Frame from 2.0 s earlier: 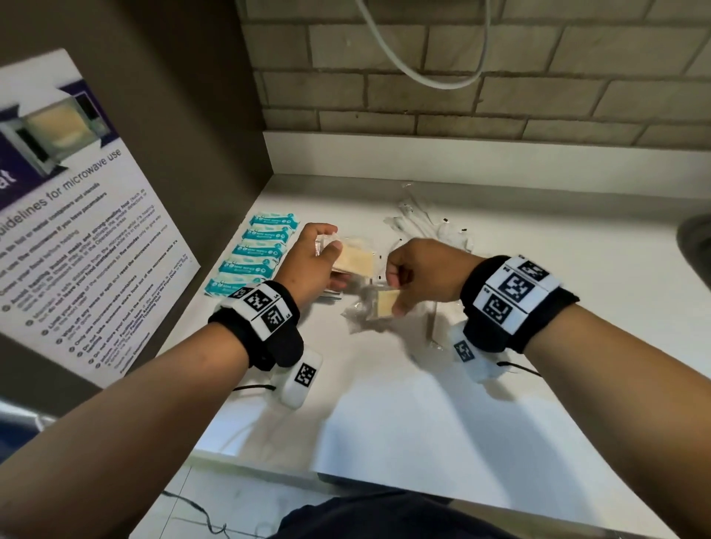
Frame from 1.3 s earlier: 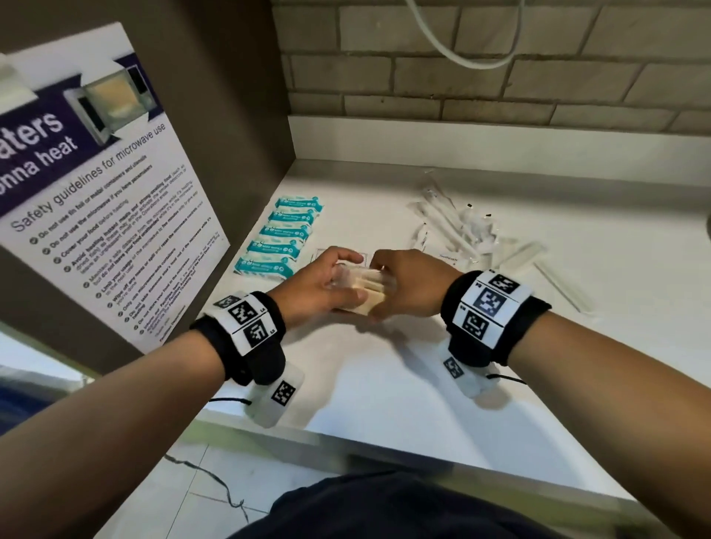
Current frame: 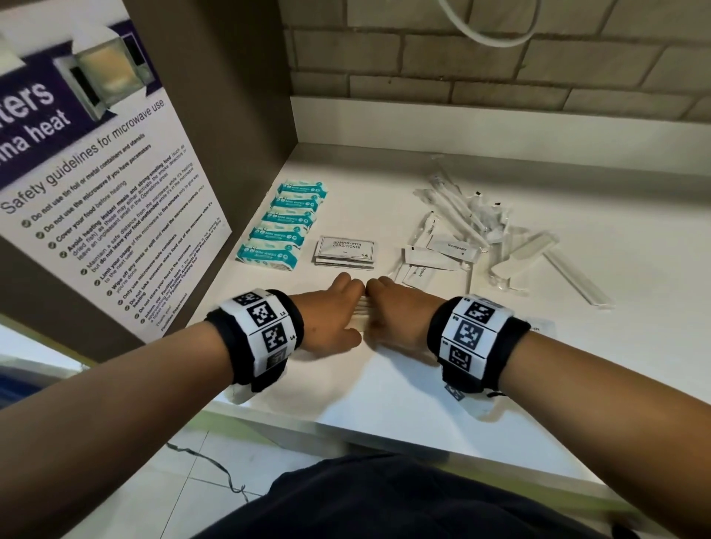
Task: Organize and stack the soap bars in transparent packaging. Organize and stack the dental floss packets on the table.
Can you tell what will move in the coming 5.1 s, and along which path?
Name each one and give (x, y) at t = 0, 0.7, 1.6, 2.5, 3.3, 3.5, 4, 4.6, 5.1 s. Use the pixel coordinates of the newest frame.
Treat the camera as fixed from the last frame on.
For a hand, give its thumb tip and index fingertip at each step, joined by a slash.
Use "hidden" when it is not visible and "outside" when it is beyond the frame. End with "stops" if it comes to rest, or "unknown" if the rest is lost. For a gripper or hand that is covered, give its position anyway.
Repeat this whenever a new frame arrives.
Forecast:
stack of wrapped soap bars: (362, 308) (355, 308) (366, 173) (363, 190) (371, 189) stops
stack of white floss packets: (430, 259) (430, 259) (430, 259) (430, 259) (430, 259) (435, 254) (450, 241) (438, 244) (435, 241)
white floss packet: (453, 249) (453, 249) (453, 249) (453, 249) (453, 249) (455, 244) (458, 231) (452, 233) (458, 219)
left hand: (354, 334)/(353, 306) (348, 325)/(353, 305) (359, 175)/(347, 163) (358, 187)/(349, 179) (413, 200)/(401, 190) (428, 261)/(413, 240) (428, 246)/(430, 242) (449, 253)/(430, 234) (436, 252)/(428, 222)
right hand: (369, 334)/(369, 305) (361, 339)/(367, 306) (374, 181)/(386, 168) (369, 195)/(379, 191) (426, 220)/(427, 213) (454, 253)/(453, 242) (471, 245)/(464, 222) (463, 258)/(448, 221) (460, 244)/(459, 208)

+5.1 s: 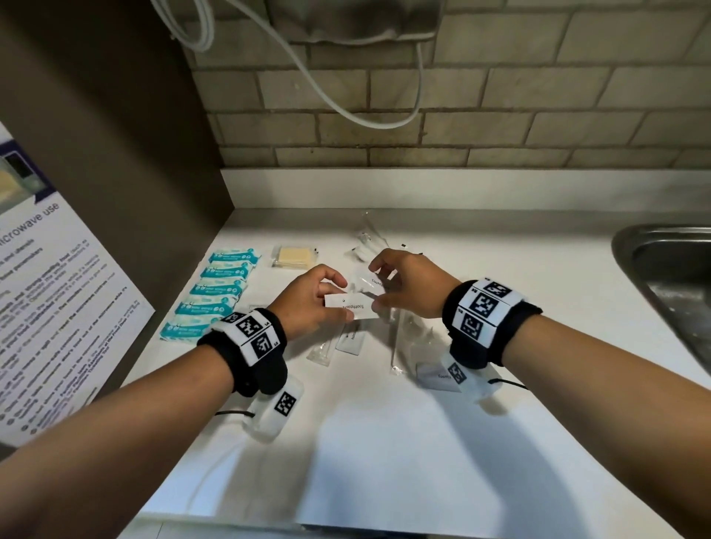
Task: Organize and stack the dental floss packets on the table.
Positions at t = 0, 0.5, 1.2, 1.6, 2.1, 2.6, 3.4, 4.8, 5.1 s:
stack of white floss packets: (350, 304) (331, 286) (363, 294) (368, 295) (338, 286) (332, 285) (325, 285) (324, 286) (328, 296)
white floss packet: (438, 377) (438, 377) (438, 377) (425, 377) (357, 337) (363, 346) (359, 342) (358, 288) (357, 308)
white floss packet: (351, 338) (351, 338) (351, 338) (351, 338) (356, 351) (362, 364) (364, 352) hidden hidden
left hand: (351, 316)/(342, 287) (338, 300)/(336, 283) (350, 293)/(359, 277) (351, 292)/(360, 280) (322, 281)/(336, 267) (312, 280)/(326, 265) (310, 282)/(321, 261) (323, 283)/(336, 272) (317, 288)/(337, 283)
right hand: (373, 306)/(370, 271) (369, 309)/(358, 277) (381, 331)/(377, 285) (439, 389)/(431, 366) (361, 357)/(356, 330) (371, 362)/(366, 338) (361, 350)/(360, 338) (333, 302)/(318, 266) (330, 312)/(332, 271)

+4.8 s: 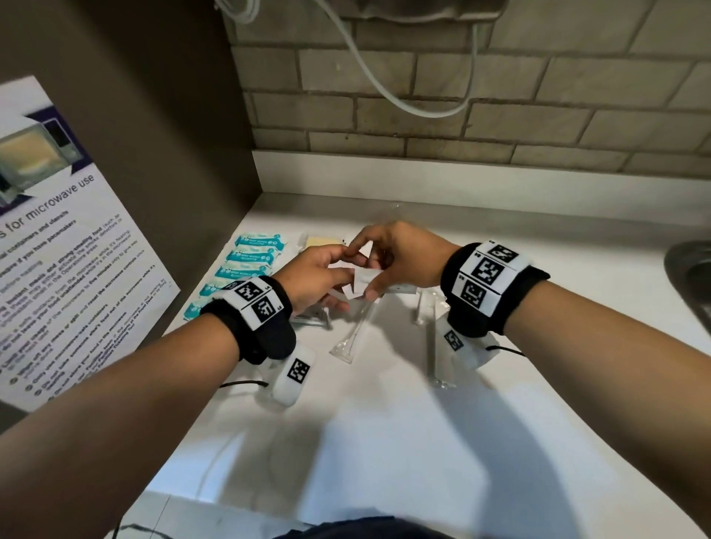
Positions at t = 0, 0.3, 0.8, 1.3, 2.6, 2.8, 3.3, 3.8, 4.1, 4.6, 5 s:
stack of white floss packets: (353, 280) (357, 291) (374, 298) (394, 276) (364, 272) (350, 296) (304, 346) (280, 358) (278, 356) (282, 362) (286, 343)
white floss packet: (391, 286) (388, 306) hidden hidden hidden hidden hidden hidden hidden hidden hidden
left hand: (353, 276)/(367, 266) (346, 281)/(367, 278) (370, 292)/(373, 278) (392, 279)/(392, 257) (342, 280)/(357, 252) (349, 293)/(354, 270) (303, 358)/(305, 342) (272, 374)/(285, 329) (282, 362)/(263, 362) (262, 352)/(280, 343) (267, 327)/(276, 331)
right hand: (364, 298)/(350, 259) (358, 308)/(364, 265) (377, 331)/(383, 290) (425, 314)/(417, 271) (390, 263)/(389, 260) (369, 296)/(368, 278) (325, 361)/(327, 352) (285, 372)/(291, 351) (290, 372)/(292, 359) (296, 371)/(298, 357) (303, 357)/(305, 340)

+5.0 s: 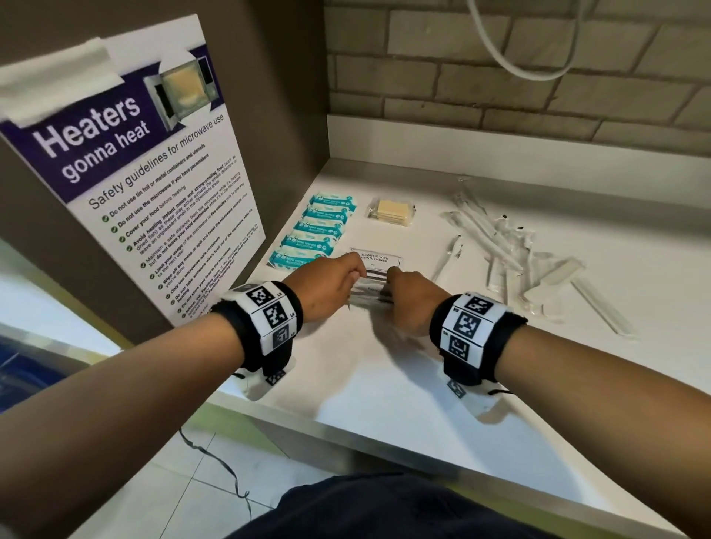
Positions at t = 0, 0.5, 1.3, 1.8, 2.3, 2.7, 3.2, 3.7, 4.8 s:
stack of white floss packets: (370, 291) (365, 303) (362, 303) (364, 302) (358, 308) (364, 308) (388, 209) (388, 216) (382, 228)
left hand: (355, 274)/(361, 279) (355, 290)/(357, 287) (351, 316)/(345, 308) (351, 310)/(355, 299) (355, 321)/(362, 287) (358, 324)/(358, 302) (381, 231)/(384, 211) (381, 240)/(383, 220) (371, 244)/(376, 227)
right hand: (385, 306)/(386, 291) (378, 309)/(381, 305) (365, 290)/(366, 297) (380, 255)/(378, 266) (370, 315)/(371, 310) (368, 325)/(372, 313) (389, 236)/(397, 220) (396, 241)/(403, 230) (388, 249)/(401, 237)

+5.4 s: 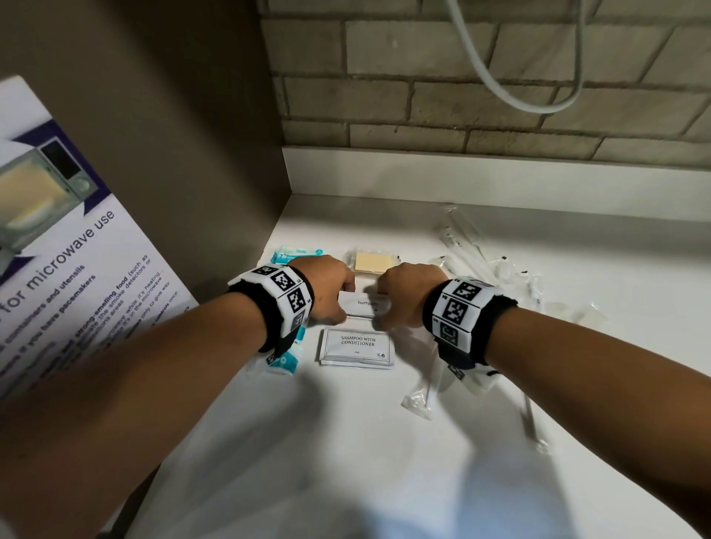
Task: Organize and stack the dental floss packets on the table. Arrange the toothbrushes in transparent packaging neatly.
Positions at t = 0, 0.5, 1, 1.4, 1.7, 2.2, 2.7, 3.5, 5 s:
toothbrush in clear wrapper: (429, 376) (429, 376) (429, 376) (458, 368) (462, 341) (451, 341) (441, 337) hidden (448, 330)
toothbrush in clear wrapper: (533, 403) (533, 403) (533, 403) (533, 403) (546, 379) (471, 340) (468, 329) stops
toothbrush in clear wrapper: (472, 253) (472, 253) (472, 253) (472, 253) (472, 253) (472, 253) (472, 253) (496, 320) (589, 376)
long white item in clear wrapper: (566, 322) (566, 322) (566, 322) (566, 322) (566, 322) (566, 322) (566, 322) (525, 331) (542, 298)
left hand: (345, 315)/(348, 295) (345, 317)/(348, 298) (380, 281)/(377, 260) (459, 359)/(425, 353) (444, 332)/(432, 341) (431, 330)/(423, 333) (437, 318)/(416, 305) (527, 283)/(497, 287) (570, 409)/(549, 413)
right hand: (373, 323)/(386, 303) (374, 323)/(388, 304) (436, 272)/(439, 259) (488, 311)/(494, 289) (492, 296)/(498, 279) (454, 336)/(465, 315) (468, 325)/(471, 320) (552, 316)/(567, 322) (608, 311)/(598, 298)

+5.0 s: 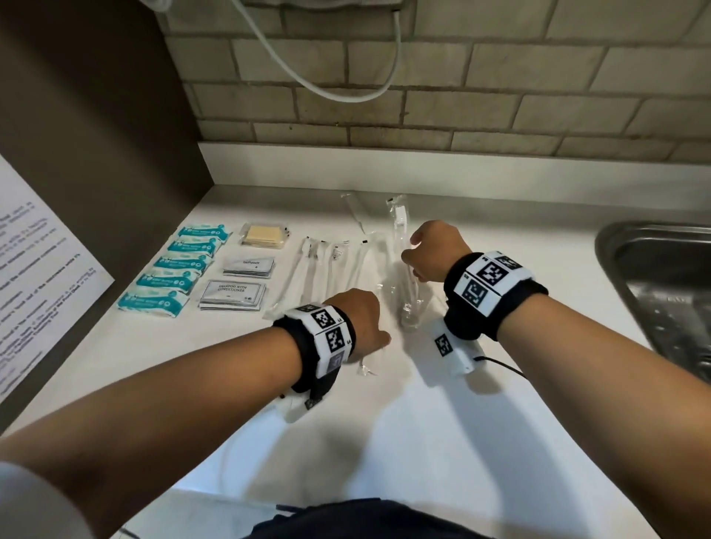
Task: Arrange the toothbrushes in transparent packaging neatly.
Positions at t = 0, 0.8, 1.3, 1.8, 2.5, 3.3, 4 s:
toothbrush in clear wrapper: (355, 283) (358, 256) stops
long white item in clear wrapper: (404, 261) (432, 260) (387, 286) (382, 290) (400, 258) (409, 272) (397, 266)
left hand: (387, 332)/(361, 330) (427, 284)/(406, 296) (380, 224)/(370, 218) (367, 225)/(365, 226) (415, 289)/(404, 299) (417, 305)/(411, 310) (295, 291)/(297, 277)
right hand: (410, 252)/(413, 246) (435, 237)/(436, 231) (389, 269)/(391, 256) (384, 271)/(382, 268) (413, 301)/(408, 291) (417, 293)/(423, 288) (313, 284)/(311, 273)

